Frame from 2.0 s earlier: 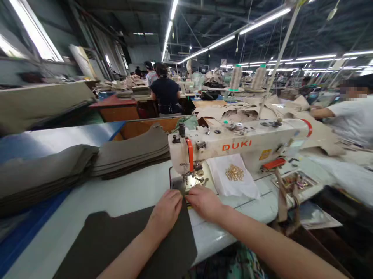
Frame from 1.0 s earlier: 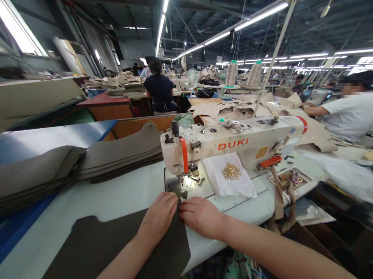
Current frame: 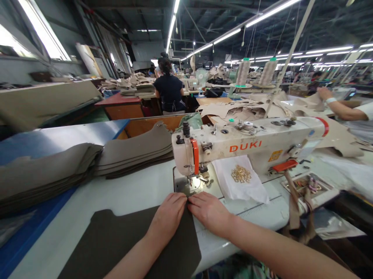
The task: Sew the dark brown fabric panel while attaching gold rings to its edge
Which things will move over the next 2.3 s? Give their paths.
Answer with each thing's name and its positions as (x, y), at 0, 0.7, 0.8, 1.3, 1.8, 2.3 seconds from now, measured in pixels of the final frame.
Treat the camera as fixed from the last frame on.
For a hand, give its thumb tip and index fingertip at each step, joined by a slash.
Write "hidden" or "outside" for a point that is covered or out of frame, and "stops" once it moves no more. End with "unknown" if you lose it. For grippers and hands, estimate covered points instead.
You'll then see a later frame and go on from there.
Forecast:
dark brown fabric panel: (135, 242) (146, 214) (146, 214) (145, 217) (143, 220) (144, 211)
left hand: (183, 201)/(188, 204) (187, 184)/(191, 186) (187, 184)/(191, 186) (187, 184)/(191, 186) (184, 190)/(190, 186) (182, 189)/(189, 184)
right hand: (189, 213)/(189, 211) (193, 194)/(193, 195) (193, 194)/(193, 194) (193, 194)/(192, 193) (193, 199)/(192, 199) (191, 197)/(193, 196)

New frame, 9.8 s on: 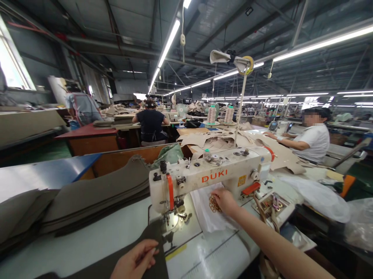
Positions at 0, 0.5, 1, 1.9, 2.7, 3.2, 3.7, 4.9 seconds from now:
small gold ring: hidden hidden (211, 210) (167, 265) (166, 264) (163, 260) (162, 270) (163, 272)
small dark fabric strip: hidden hidden hidden (162, 267) (163, 267) (159, 263) (157, 269) (160, 274)
left hand: (156, 249)/(157, 249) (155, 250)/(157, 248) (162, 255)/(162, 254) (159, 272)/outside (160, 277)/outside (160, 266)/(162, 272) (157, 262)/(158, 266) outside
right hand: (217, 195)/(211, 196) (216, 200)/(213, 203) (210, 216)/(202, 217) (171, 269)/(162, 267) (169, 265)/(160, 264) (165, 260)/(159, 264) (159, 269)/(163, 268) (167, 274)/outside

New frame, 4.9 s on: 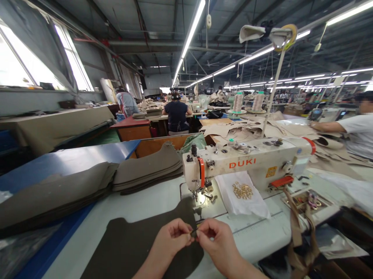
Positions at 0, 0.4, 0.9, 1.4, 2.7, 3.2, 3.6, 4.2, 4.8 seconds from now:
dark brown fabric panel: (141, 245) (141, 245) (141, 245) (147, 248) (151, 253) (153, 249) (155, 246) (156, 242) (157, 240)
small gold ring: (195, 232) (194, 231) (195, 230) (191, 220) hidden hidden hidden hidden hidden
small dark fabric strip: (193, 232) (193, 232) (195, 232) (195, 219) (194, 214) (194, 215) (194, 218) stops
left hand: (190, 238)/(186, 237) (193, 235)/(188, 233) (193, 235)/(187, 234) (185, 225)/(187, 213) (189, 218)/(192, 222) stops
right hand: (199, 234)/(198, 240) (197, 233)/(197, 236) (199, 235)/(197, 240) (198, 220)/(198, 222) (198, 218)/(196, 220) (197, 219)/(197, 222) (207, 236)/(204, 233) (196, 238)/(195, 237) (196, 237)/(195, 235)

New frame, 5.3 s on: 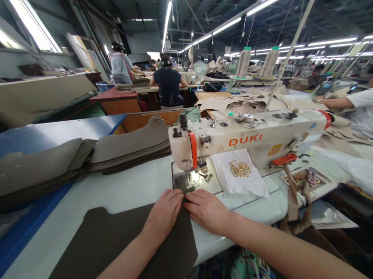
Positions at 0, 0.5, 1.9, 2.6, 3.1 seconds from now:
dark brown fabric panel: (131, 239) (142, 214) (144, 215) (144, 207) (144, 206)
left hand: (180, 198)/(185, 201) (184, 184)/(189, 187) (183, 182)/(189, 179) stops
right hand: (187, 213)/(185, 209) (190, 196)/(191, 195) (192, 192)/(190, 191) stops

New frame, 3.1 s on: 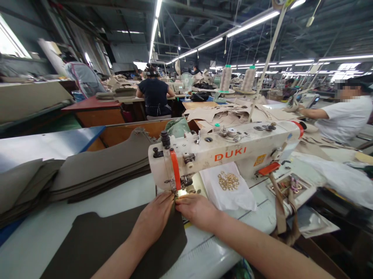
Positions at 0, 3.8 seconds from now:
right hand: (178, 212)/(177, 212) outside

